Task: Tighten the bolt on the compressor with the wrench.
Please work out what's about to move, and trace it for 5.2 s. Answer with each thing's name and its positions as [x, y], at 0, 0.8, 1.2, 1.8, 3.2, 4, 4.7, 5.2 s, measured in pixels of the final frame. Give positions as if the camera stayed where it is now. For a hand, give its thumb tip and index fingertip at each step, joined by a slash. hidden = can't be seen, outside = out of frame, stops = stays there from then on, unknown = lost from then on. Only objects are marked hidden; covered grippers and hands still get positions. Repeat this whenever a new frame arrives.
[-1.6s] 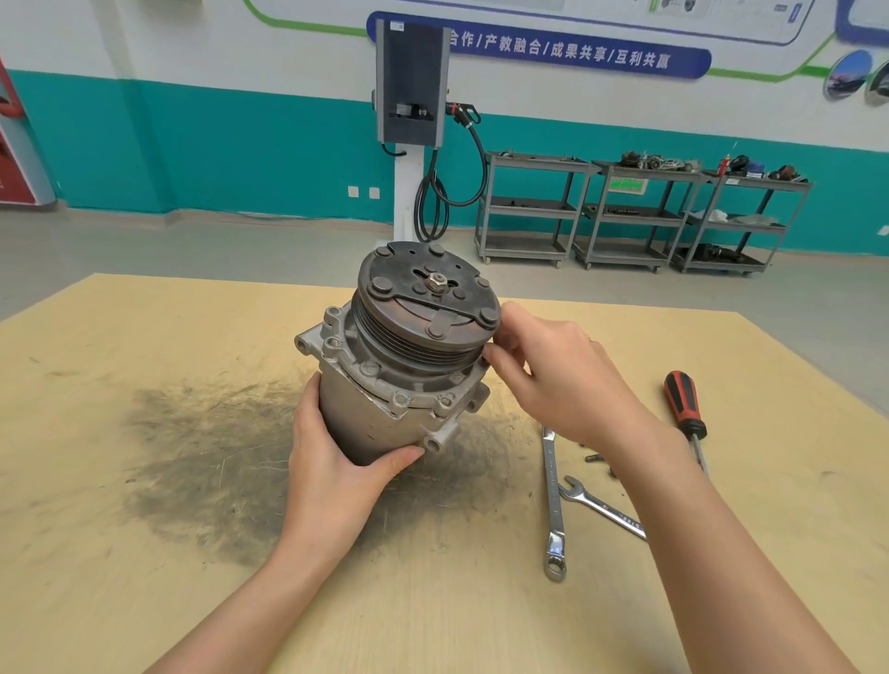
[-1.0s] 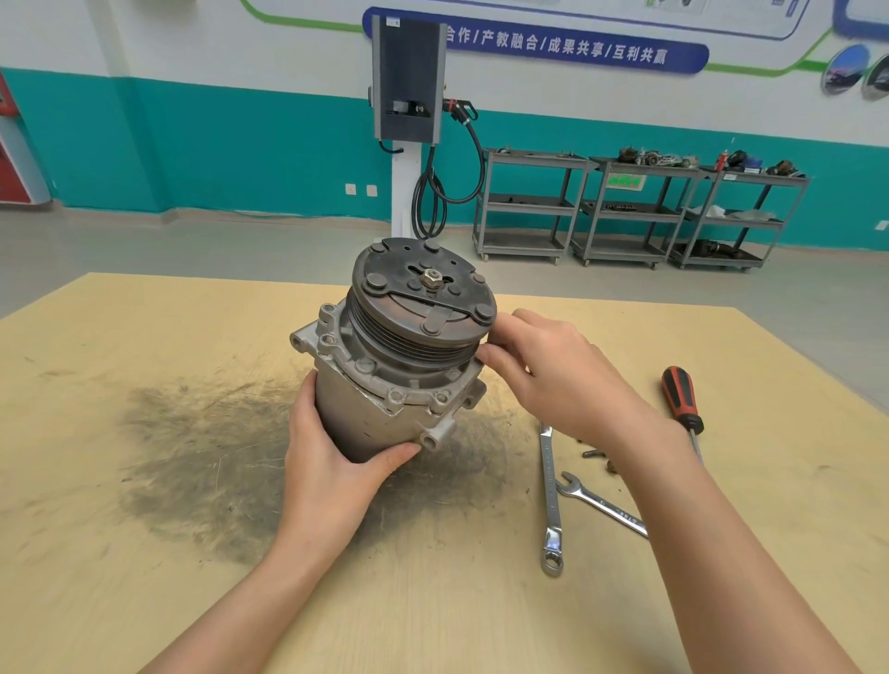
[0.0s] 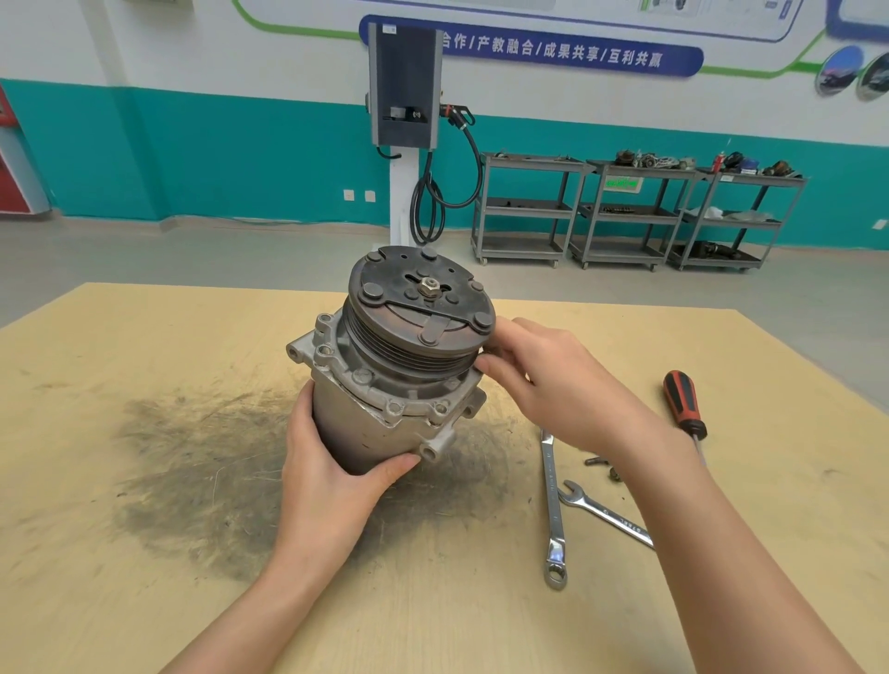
right hand: [475, 355]/[470, 349] [479, 367]/[485, 357] [484, 355]/[487, 359] [480, 351]/[472, 348] [474, 347]/[476, 358] [484, 353]/[489, 353] [477, 355]/[477, 346] [478, 356]/[486, 357]

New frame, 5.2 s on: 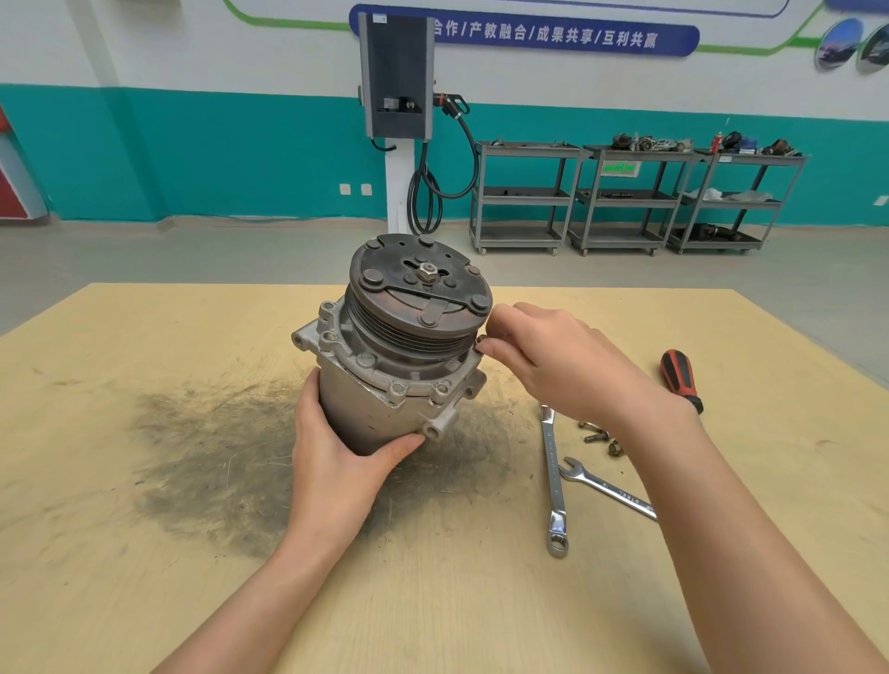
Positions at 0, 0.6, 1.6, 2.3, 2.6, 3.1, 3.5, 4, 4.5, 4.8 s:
right hand: [477, 338]/[485, 340] [480, 339]/[476, 333] [481, 338]/[476, 334] [477, 338]/[466, 328] [479, 332]/[480, 333] [477, 328]/[479, 337] [472, 331]/[479, 341] [473, 330]/[475, 339] [472, 329]/[476, 340] [479, 331]/[471, 332]

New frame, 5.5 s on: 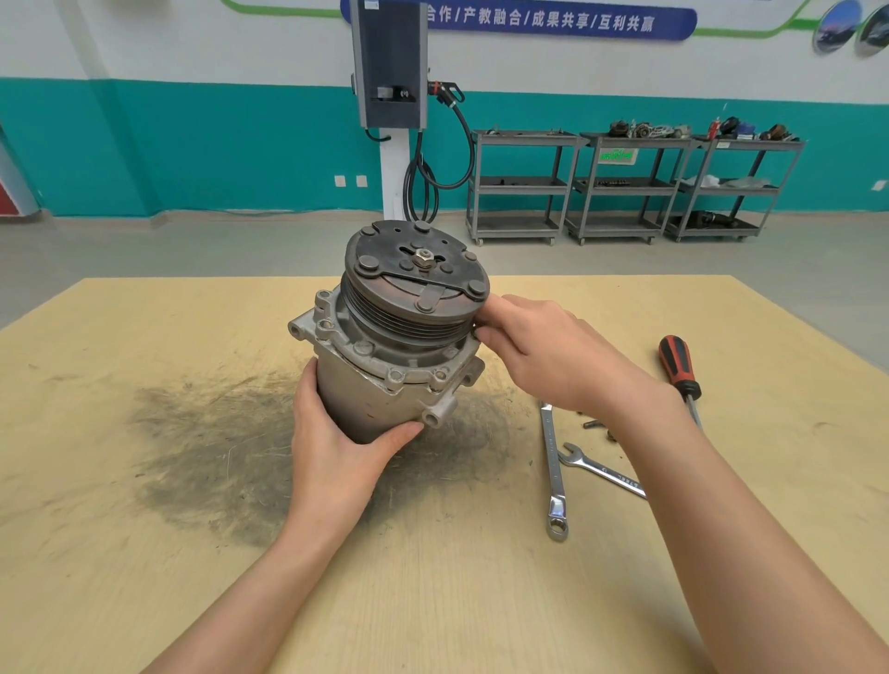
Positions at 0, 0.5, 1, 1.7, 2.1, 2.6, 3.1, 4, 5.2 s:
silver open-end wrench: [621, 479] [621, 479] [621, 479] [628, 483] [620, 275] [523, 273] [490, 281] [525, 400] [515, 284]
right hand: [478, 325]/[470, 324] [471, 315]/[467, 320] [562, 291]/[561, 300] [626, 484]/[640, 477] [619, 273]/[608, 290] [534, 272]/[527, 277] [494, 274]/[492, 281] [509, 380]/[512, 390] [525, 261]/[501, 292]

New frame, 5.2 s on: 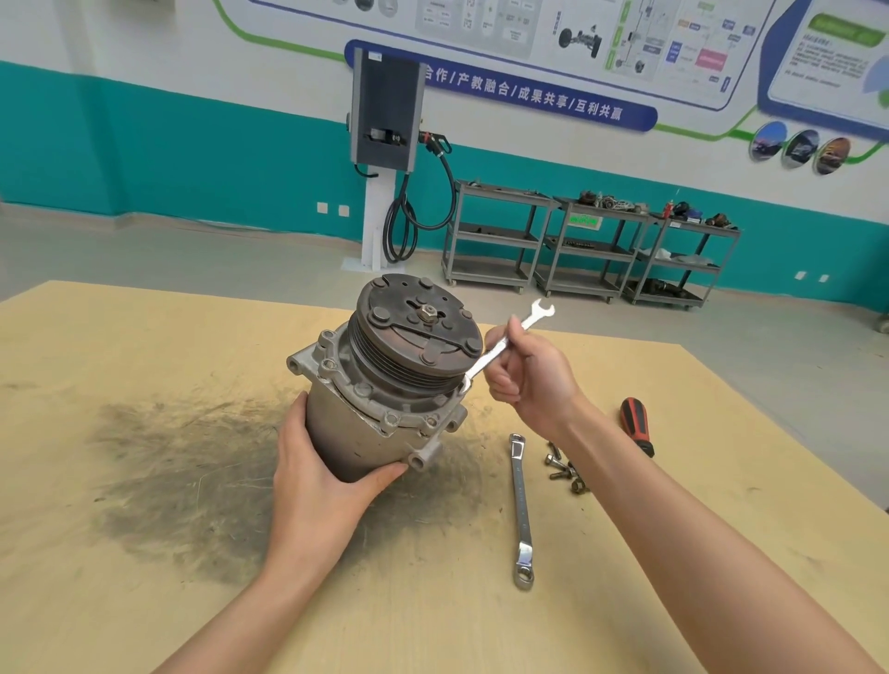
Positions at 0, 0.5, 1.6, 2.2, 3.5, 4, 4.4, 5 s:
silver open-end wrench: [504, 343] [484, 342] [471, 315] [523, 287] [592, 531] stops
hex-head steel bolt: [598, 468] [598, 468] [598, 468] [598, 468] [598, 468] [598, 468] [624, 473] [575, 373]
right hand: [511, 321]/[489, 348] [485, 313]/[479, 339] [463, 299]/[441, 312] [514, 249]/[510, 297] [602, 454]/[603, 440] [599, 427]/[592, 432] [601, 469]/[605, 462] [578, 383]/[571, 382]

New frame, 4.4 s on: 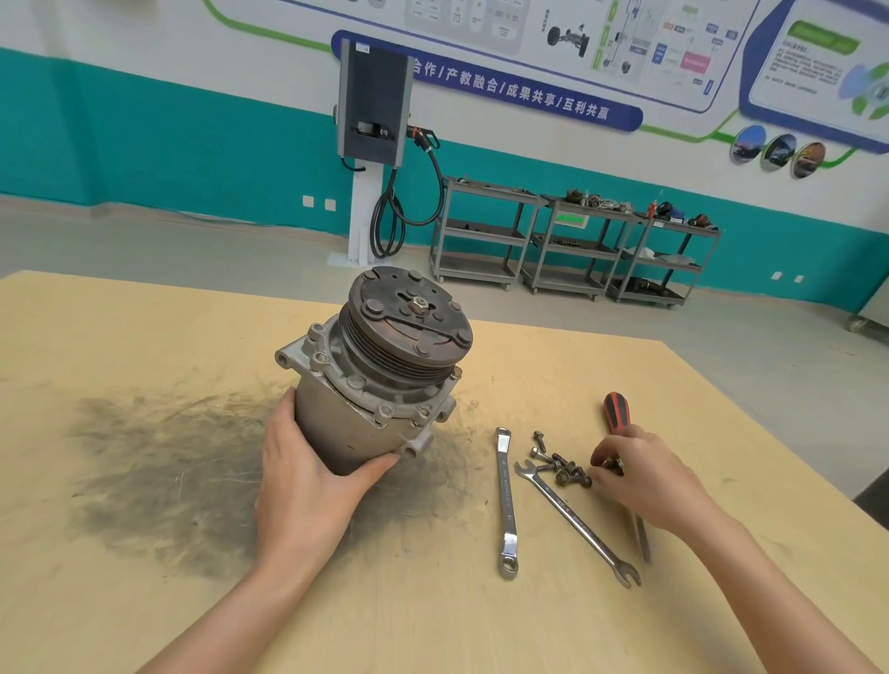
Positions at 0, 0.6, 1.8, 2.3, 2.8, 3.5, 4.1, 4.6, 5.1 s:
gray metal compressor with black pulley: [379, 371] [379, 371] [365, 387] [385, 371] stops
hex-head steel bolt: [607, 464] [560, 366] [362, 263] [472, 232] [466, 380] [458, 387] [455, 389] [452, 383] hidden
right hand: [585, 461]/[589, 455] [563, 376]/[557, 376] [366, 254]/[369, 261] [489, 222]/[463, 244] [479, 365]/[471, 389] [466, 367]/[472, 394] [454, 384]/[464, 386] [447, 377]/[464, 393] [436, 375]/[464, 415]

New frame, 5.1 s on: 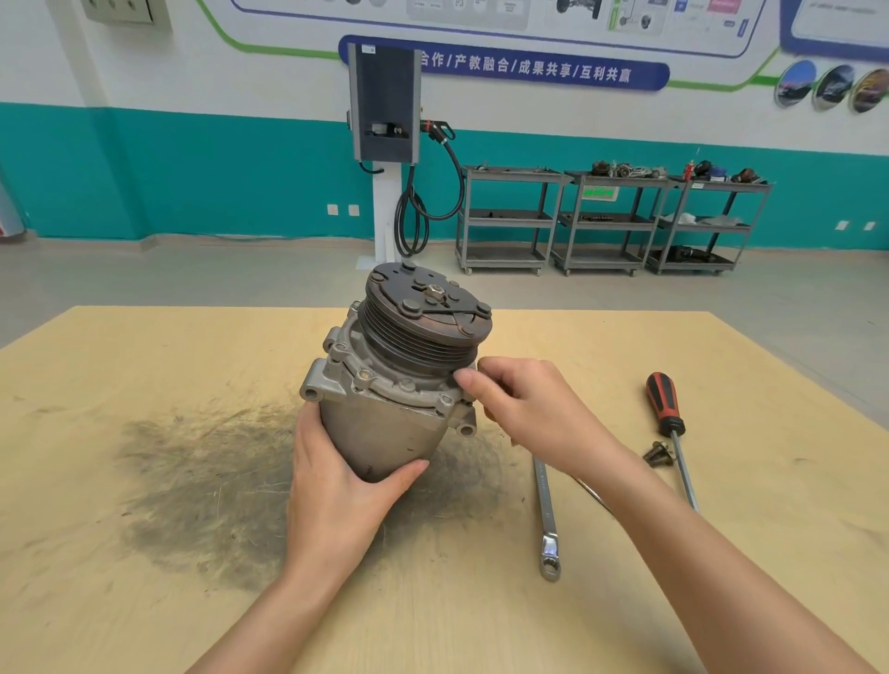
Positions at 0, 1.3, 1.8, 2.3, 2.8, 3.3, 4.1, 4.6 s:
silver open-end wrench: [594, 496] [594, 496] [594, 496] [594, 496] [616, 514] [566, 348] [497, 349] [524, 380]
right hand: [454, 371]/[488, 411] [466, 373]/[473, 397] [566, 369]/[553, 383] [631, 487]/[631, 489] [603, 502]/[631, 505] [582, 332]/[578, 343] [510, 330]/[508, 337] [544, 362]/[538, 374]

